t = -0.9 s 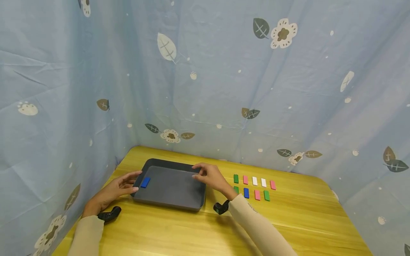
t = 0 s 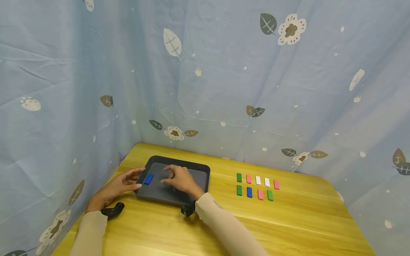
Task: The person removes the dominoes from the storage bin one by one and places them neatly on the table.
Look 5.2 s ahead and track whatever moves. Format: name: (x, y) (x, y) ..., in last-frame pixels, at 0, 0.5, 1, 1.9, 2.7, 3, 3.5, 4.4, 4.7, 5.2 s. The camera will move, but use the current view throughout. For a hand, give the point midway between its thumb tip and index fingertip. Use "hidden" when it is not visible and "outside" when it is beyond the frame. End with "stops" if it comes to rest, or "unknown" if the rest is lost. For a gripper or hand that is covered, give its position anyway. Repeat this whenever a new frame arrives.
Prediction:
blue domino: (149, 179) (149, 179) (149, 179) (148, 179) (157, 176) (165, 172) (179, 170) (230, 168) (243, 171) (262, 178)
right hand: (160, 176) (153, 178) (150, 180) (147, 179) (155, 176) (163, 173) (177, 171) (228, 169) (242, 171) (261, 179)

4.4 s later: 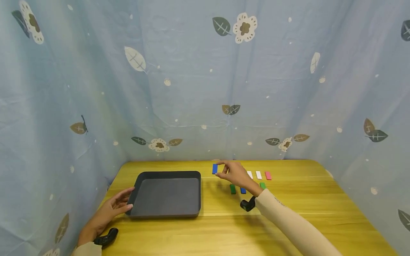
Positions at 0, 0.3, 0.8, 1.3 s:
blue domino: (215, 169) (229, 169) (249, 173) (264, 180)
right hand: (214, 170) (228, 170) (248, 174) (263, 181)

